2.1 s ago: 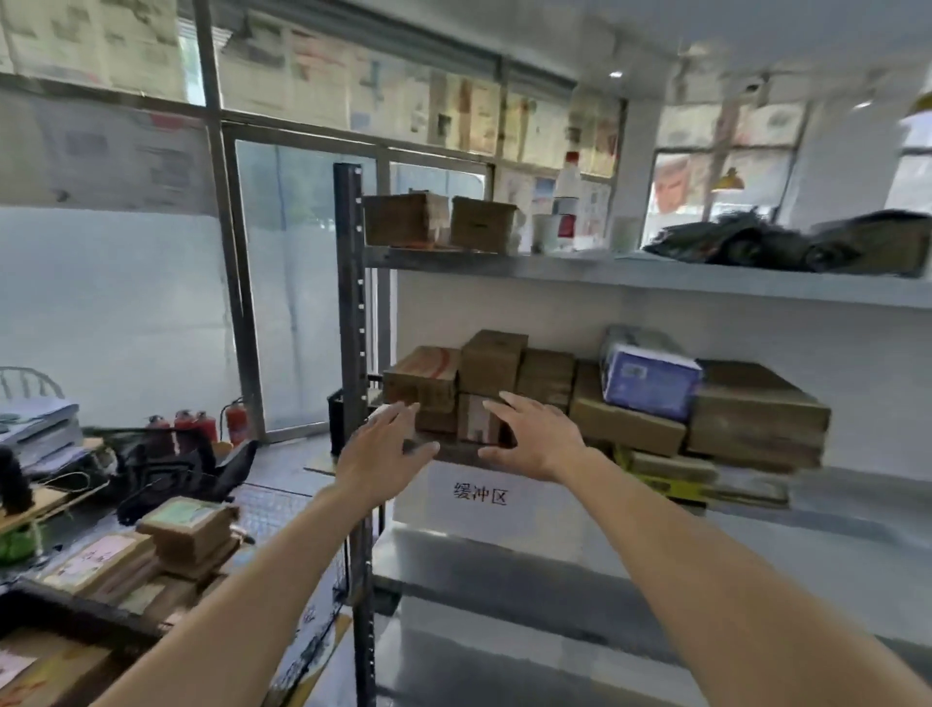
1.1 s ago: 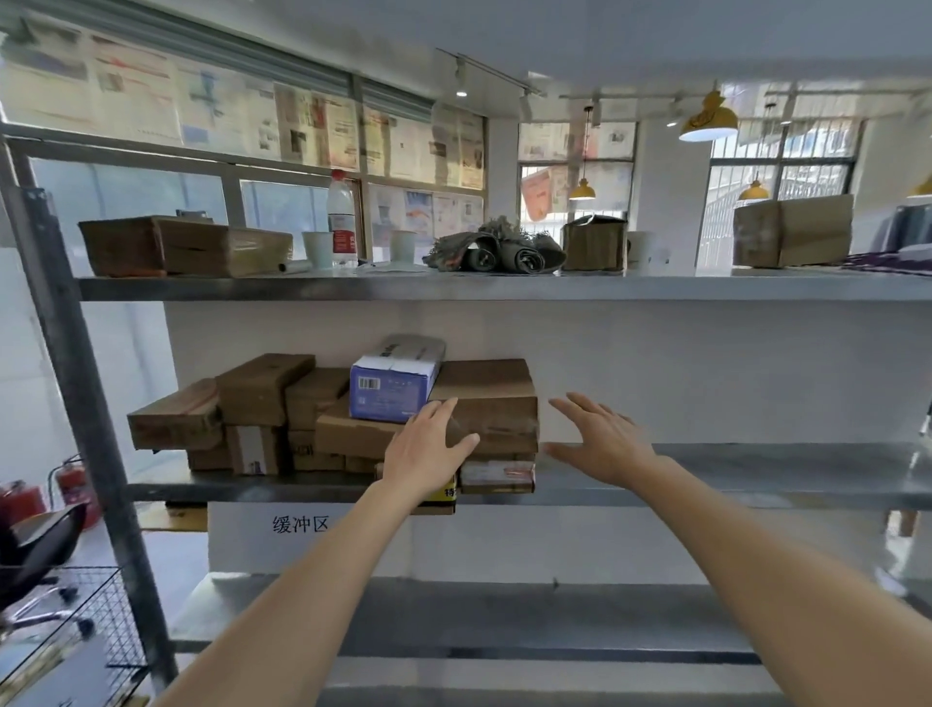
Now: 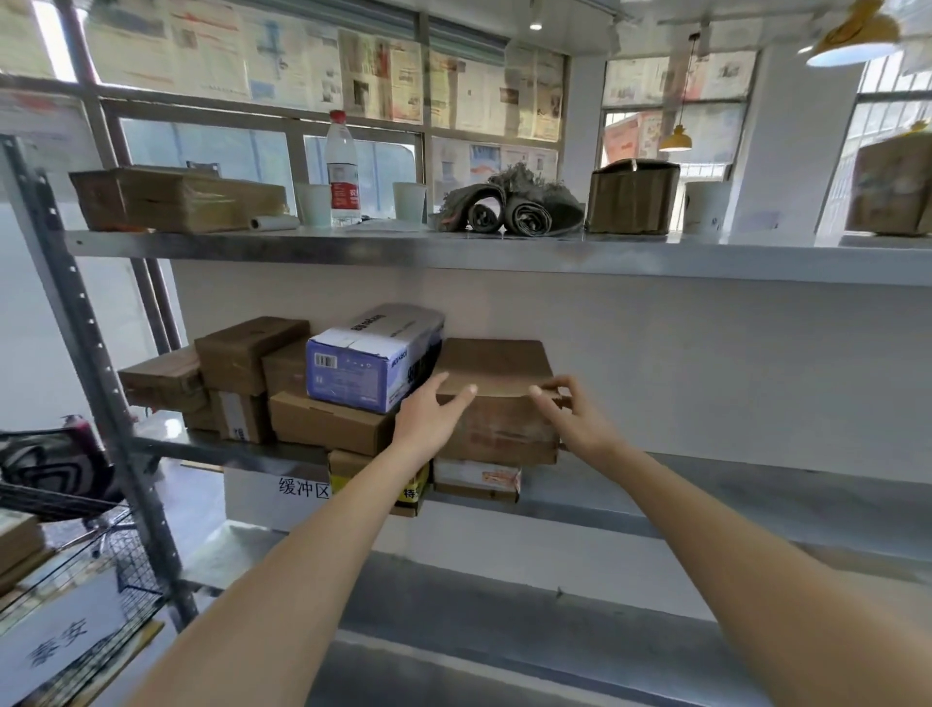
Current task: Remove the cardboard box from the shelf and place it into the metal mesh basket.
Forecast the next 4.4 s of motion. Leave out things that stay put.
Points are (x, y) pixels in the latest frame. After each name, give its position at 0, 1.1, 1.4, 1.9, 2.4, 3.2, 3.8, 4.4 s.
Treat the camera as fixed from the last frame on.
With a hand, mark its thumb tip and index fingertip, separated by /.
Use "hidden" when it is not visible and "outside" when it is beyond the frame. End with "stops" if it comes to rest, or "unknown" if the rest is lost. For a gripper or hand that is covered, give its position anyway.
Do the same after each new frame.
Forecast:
large cardboard box with yellow note: (495, 396) (359, 401) (30, 491) outside outside outside outside outside
left hand: (475, 383)/(448, 370) (311, 498)/(279, 441) outside outside outside outside outside outside
right hand: (531, 387)/(542, 388) (453, 503)/(470, 405) (185, 576)/(177, 462) outside outside outside outside (26, 550)/(20, 542)

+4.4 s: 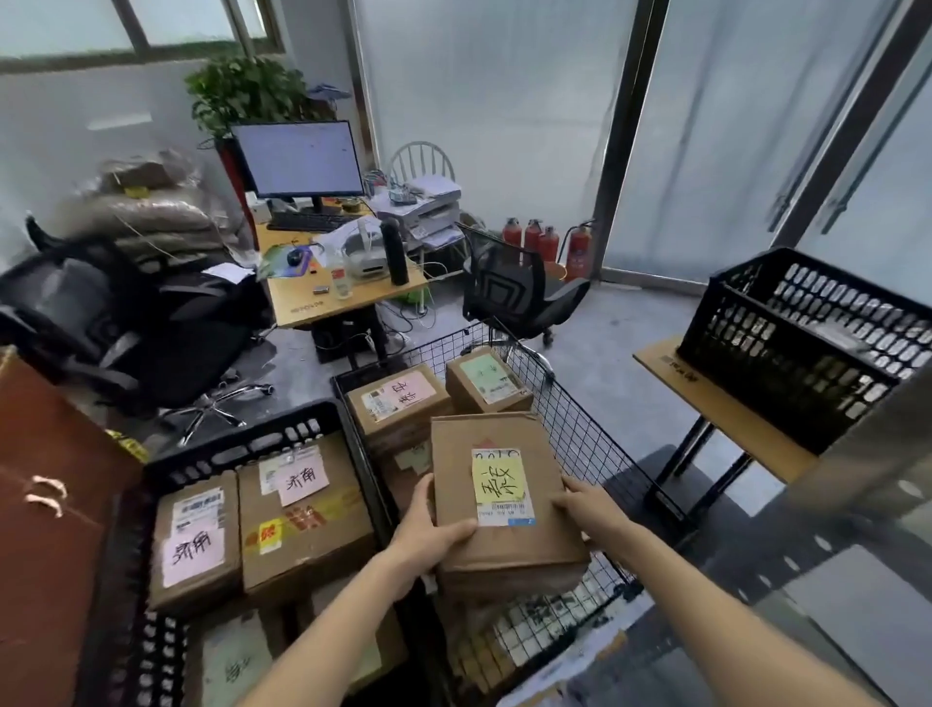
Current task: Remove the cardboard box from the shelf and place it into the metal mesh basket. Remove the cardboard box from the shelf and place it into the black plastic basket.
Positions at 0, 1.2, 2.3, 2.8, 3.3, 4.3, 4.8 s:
large cardboard box with yellow note: (502, 500) (450, 489) stops
left hand: (480, 522)/(431, 473) (462, 565)/(447, 478) (542, 523)/(523, 433) unknown
right hand: (557, 504)/(546, 473) (500, 476)/(495, 451) (607, 522)/(626, 458) unknown

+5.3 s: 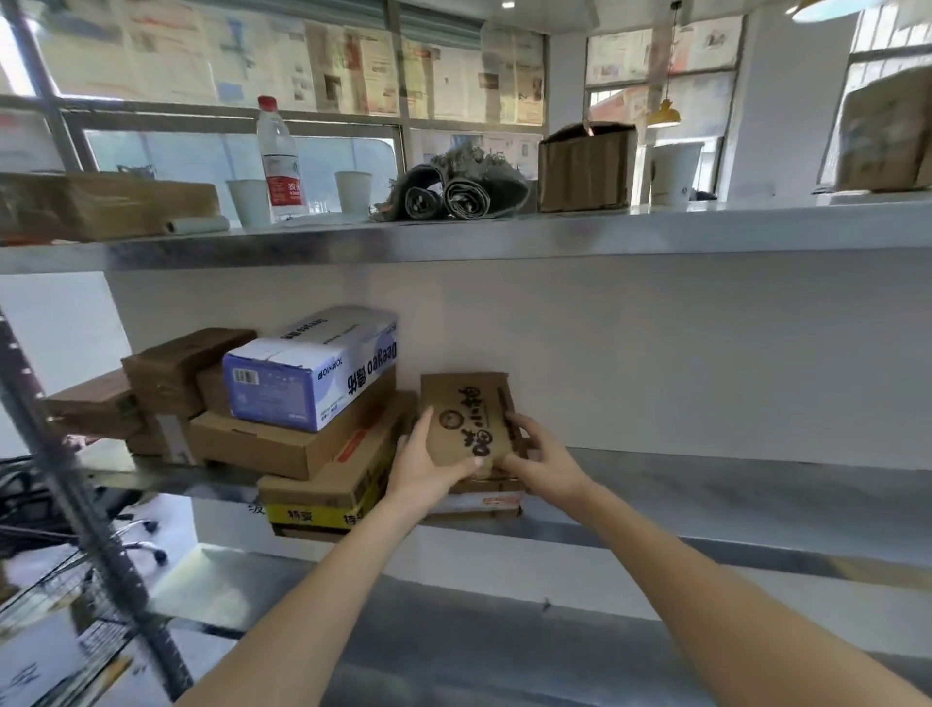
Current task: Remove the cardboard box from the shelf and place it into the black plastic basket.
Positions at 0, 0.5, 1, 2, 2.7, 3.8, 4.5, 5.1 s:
small printed cardboard box with green note: (469, 434) (450, 368) (291, 381) hidden outside outside outside outside
left hand: (483, 460)/(431, 407) (410, 380)/(397, 358) (277, 407)/(208, 382) unknown
right hand: (495, 457)/(506, 415) (481, 409)/(501, 343) (315, 425)/(350, 353) unknown

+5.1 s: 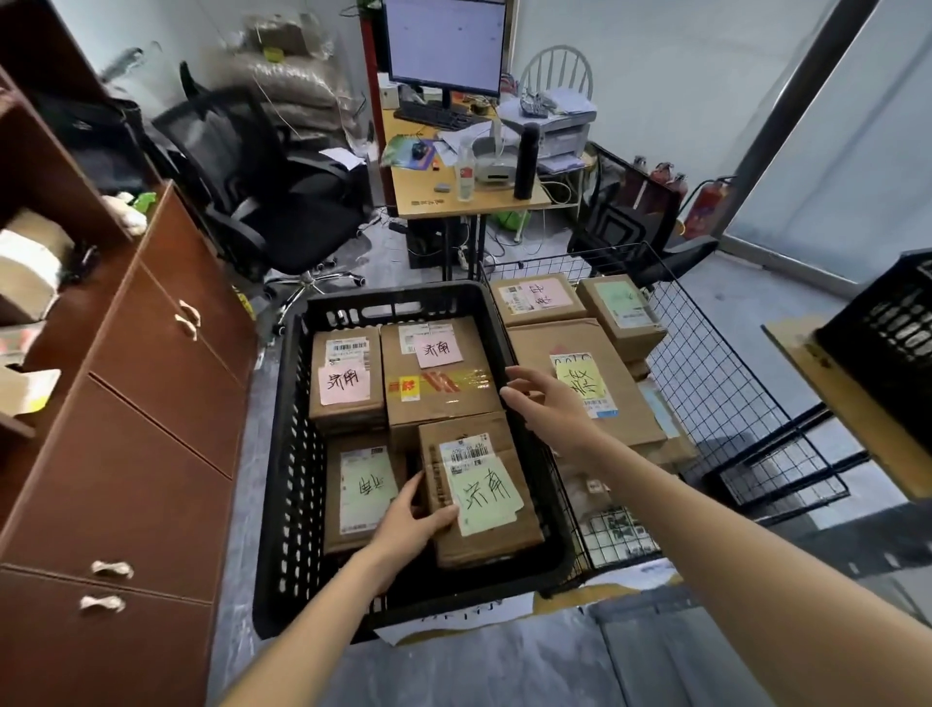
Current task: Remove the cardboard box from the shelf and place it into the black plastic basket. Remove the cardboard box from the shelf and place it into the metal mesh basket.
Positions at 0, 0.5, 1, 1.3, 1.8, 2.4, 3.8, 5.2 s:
left hand: (458, 506)/(425, 473) (425, 427)/(394, 381) (582, 450)/(550, 294) unknown
right hand: (503, 391)/(506, 370) (503, 403)/(512, 365) (721, 533)/(779, 399) unknown

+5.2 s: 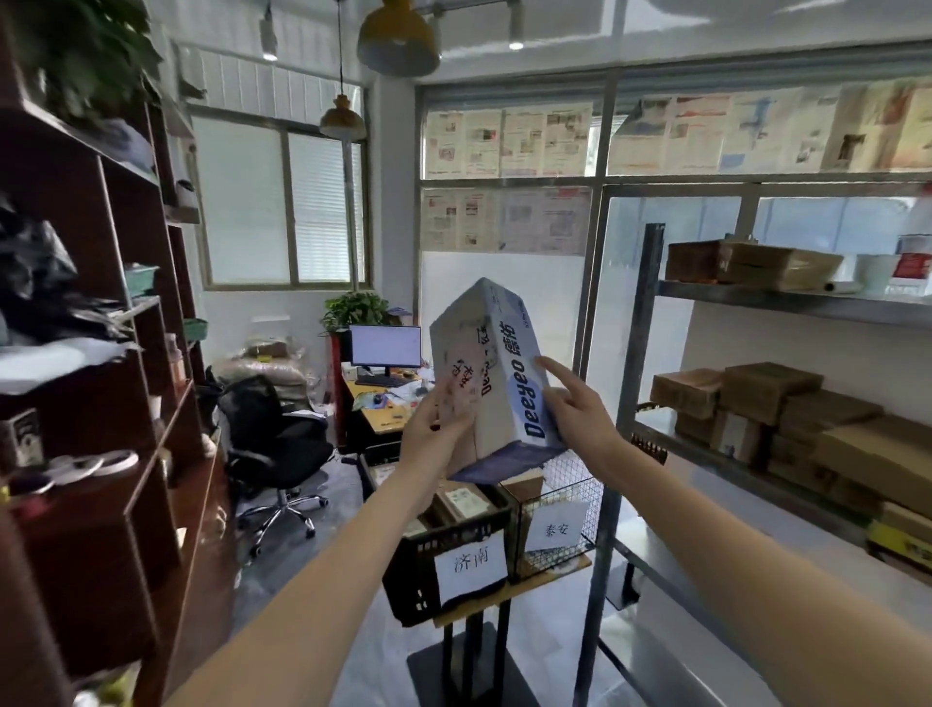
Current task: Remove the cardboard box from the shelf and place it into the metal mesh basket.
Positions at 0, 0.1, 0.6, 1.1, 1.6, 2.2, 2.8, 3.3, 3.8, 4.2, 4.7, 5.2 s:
white and purple box with pink note: (495, 382) (468, 386) (416, 394) (466, 374) (548, 392) (548, 444) (541, 471) (541, 468) (549, 473) stops
left hand: (476, 405)/(455, 377) (454, 415)/(424, 385) (393, 398)/(374, 380) (453, 375)/(434, 361) (495, 382)/(490, 380) (504, 431)/(501, 430) (520, 459)/(518, 453) (521, 466)/(519, 458) (525, 460)/(520, 450) (538, 431)/(533, 418) (574, 400)/(576, 379) (750, 404)/(750, 375)
right hand: (544, 389)/(535, 363) (516, 393)/(506, 376) (444, 394)/(443, 390) (486, 372)/(486, 366) (562, 383)/(563, 380) (558, 436)/(559, 431) (553, 463)/(554, 459) (557, 491)/(547, 465) (556, 484)/(548, 457) (551, 445)/(554, 424) (590, 412)/(605, 387) (793, 427)/(829, 395)

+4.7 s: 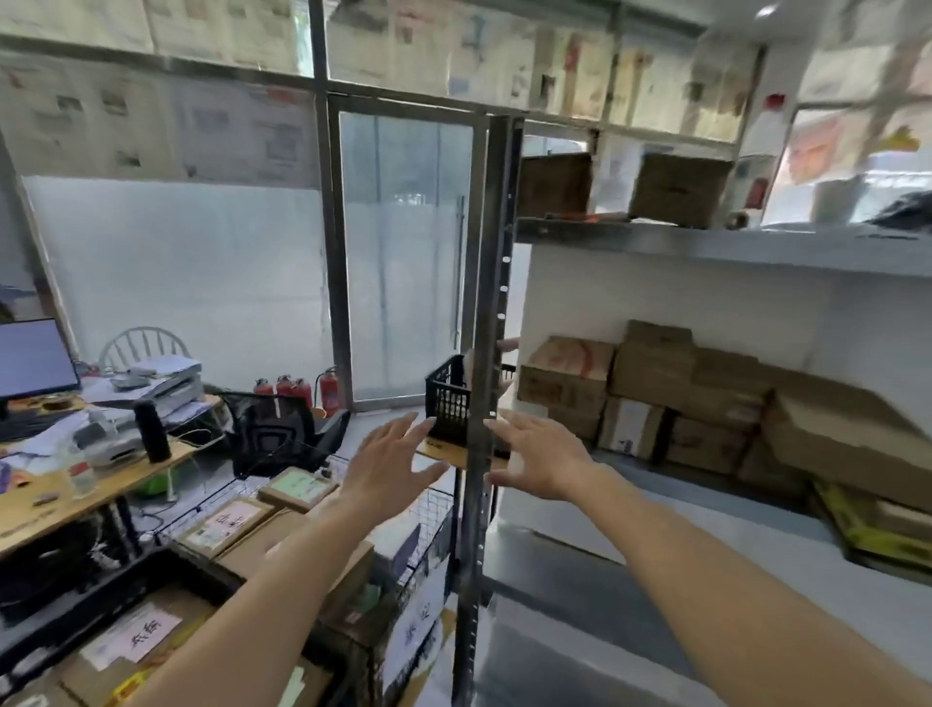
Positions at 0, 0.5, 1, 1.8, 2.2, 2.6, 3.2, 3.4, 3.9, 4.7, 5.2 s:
flat cardboard box with blue note: (852, 437) (852, 437) (852, 437) (877, 430) outside outside (880, 426) (734, 414) (264, 696) (225, 441) (315, 388)
left hand: (447, 457)/(431, 410) (832, 447)/(778, 382) outside/(864, 404) (887, 438)/(812, 394) outside/(858, 392) outside outside/(863, 490) (731, 584)/(685, 495) outside/(143, 616) (196, 502)/(104, 453) (276, 405)/(234, 376)
right hand: (483, 474)/(486, 414) (908, 477)/(902, 401) outside (906, 442)/(909, 418) outside outside outside/(838, 389) (851, 492)/(733, 359) outside/(363, 506) (292, 400)/(290, 364) (358, 368)/(353, 353)

